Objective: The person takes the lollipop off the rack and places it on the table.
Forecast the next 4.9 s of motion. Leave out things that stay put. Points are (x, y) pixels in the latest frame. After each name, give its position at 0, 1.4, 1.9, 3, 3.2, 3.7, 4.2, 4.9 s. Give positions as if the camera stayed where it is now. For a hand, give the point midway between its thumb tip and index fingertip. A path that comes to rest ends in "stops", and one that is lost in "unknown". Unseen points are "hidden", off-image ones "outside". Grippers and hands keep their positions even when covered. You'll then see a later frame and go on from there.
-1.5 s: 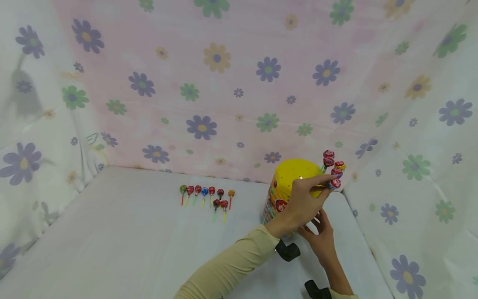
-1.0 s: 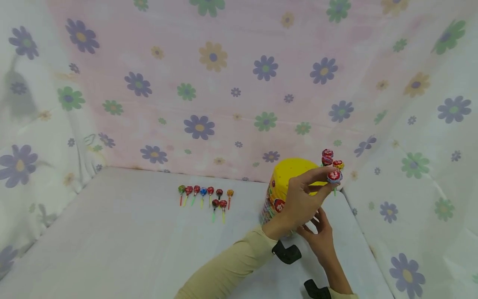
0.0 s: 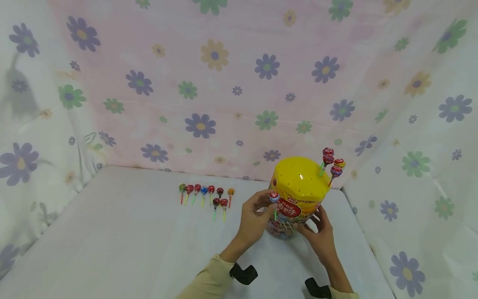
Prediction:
blue lollipop with green stick: (274, 198) (206, 203) stops
left hand: (271, 198) (202, 204) (203, 202) (255, 188) (274, 183) (321, 176) (331, 175) (337, 173)

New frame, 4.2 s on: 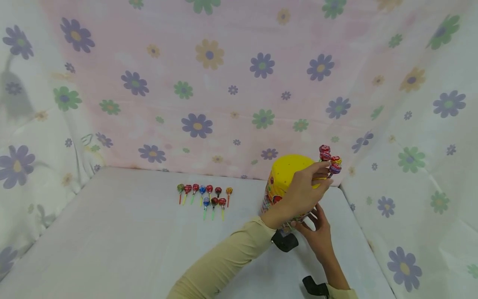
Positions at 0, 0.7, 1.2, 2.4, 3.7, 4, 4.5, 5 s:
purple lollipop with red stick: (335, 168) (335, 170) (334, 172) (226, 213) (197, 200) stops
left hand: (327, 172) (333, 170) (329, 175) (222, 213) (189, 200) (190, 201) (197, 198) (243, 185)

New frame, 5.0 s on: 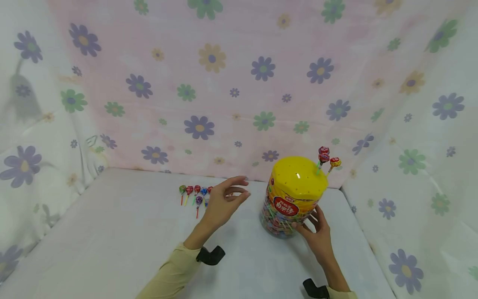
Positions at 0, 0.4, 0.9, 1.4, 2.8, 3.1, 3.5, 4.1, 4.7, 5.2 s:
dark red lollipop with green stick: (323, 158) (323, 158) (325, 158) (326, 160) (247, 189) (216, 194) (187, 203) (187, 200) (192, 200) (192, 200)
left hand: (244, 186) (293, 175) (318, 163) (323, 161) (244, 190) (215, 198) (185, 205) (183, 202) (184, 200) (201, 192)

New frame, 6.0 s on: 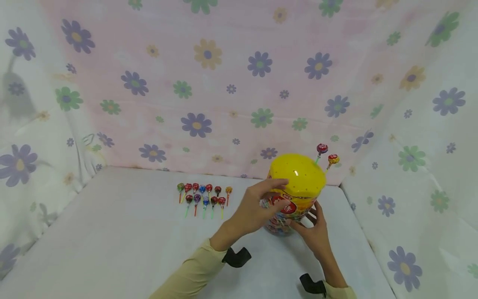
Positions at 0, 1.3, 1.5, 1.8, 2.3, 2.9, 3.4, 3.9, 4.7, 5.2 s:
magenta lollipop with green stick: (322, 149) (323, 150) (323, 149) (318, 140) (294, 169) (225, 190) (180, 196) stops
left hand: (283, 192) (319, 150) (319, 148) (315, 141) (290, 170) (221, 191) (176, 197) (176, 196) (179, 193) (225, 190)

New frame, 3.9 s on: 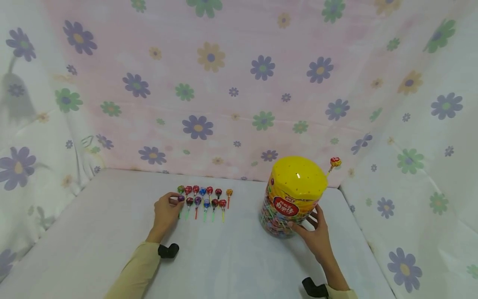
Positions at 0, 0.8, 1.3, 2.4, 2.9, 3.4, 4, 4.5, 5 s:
yellow and red lollipop: (335, 162) (335, 162) (335, 162) (335, 162) (335, 163) (338, 155) (311, 173) (258, 187) (183, 200)
left hand: (177, 199) (180, 196) (228, 192) (325, 160) (332, 163) (335, 157) (309, 175) (254, 189) (179, 202)

